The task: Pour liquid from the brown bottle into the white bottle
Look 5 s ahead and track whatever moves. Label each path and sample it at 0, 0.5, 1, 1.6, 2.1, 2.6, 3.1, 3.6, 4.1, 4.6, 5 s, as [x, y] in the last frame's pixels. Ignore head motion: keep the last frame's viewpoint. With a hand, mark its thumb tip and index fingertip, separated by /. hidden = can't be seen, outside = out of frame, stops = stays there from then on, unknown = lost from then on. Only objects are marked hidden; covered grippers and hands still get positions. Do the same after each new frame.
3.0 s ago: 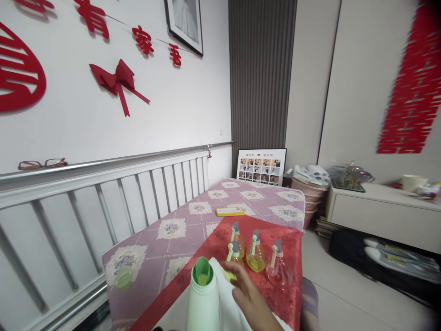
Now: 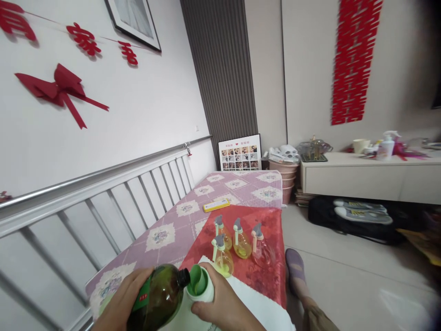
brown bottle with green label: hidden [155, 294] [156, 292] [156, 290] [155, 288] [156, 286] [156, 284] [156, 283] stops

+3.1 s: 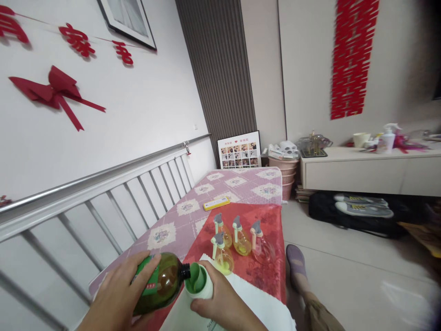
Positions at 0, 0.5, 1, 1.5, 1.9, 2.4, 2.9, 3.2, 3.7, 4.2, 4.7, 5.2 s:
left hand: [145, 294]/[158, 258] [144, 293]/[159, 257] [144, 293]/[161, 258] [141, 291]/[161, 256] [143, 288]/[162, 256] [143, 287]/[163, 255] [140, 287]/[162, 254] [140, 286]/[162, 255] [140, 287]/[162, 255] [140, 286]/[163, 253] [140, 287]/[163, 254] [136, 287]/[163, 255]

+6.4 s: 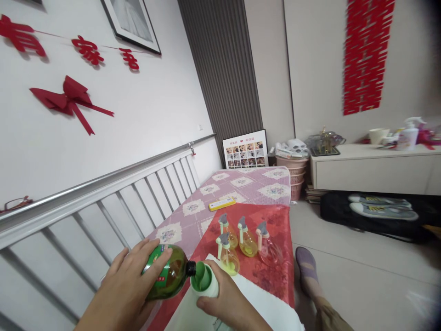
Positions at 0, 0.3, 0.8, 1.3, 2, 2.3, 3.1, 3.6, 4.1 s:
brown bottle with green label: [162, 272] [162, 272] [162, 271] [163, 272] [165, 272] [166, 272] [169, 270] [170, 268] [173, 267]
left hand: [141, 282]/[169, 254] [139, 283]/[169, 253] [139, 280]/[169, 253] [141, 280]/[171, 254] [141, 283]/[173, 256] [144, 282]/[175, 257] [165, 279]/[178, 254] [172, 276]/[180, 252] [172, 270]/[184, 251]

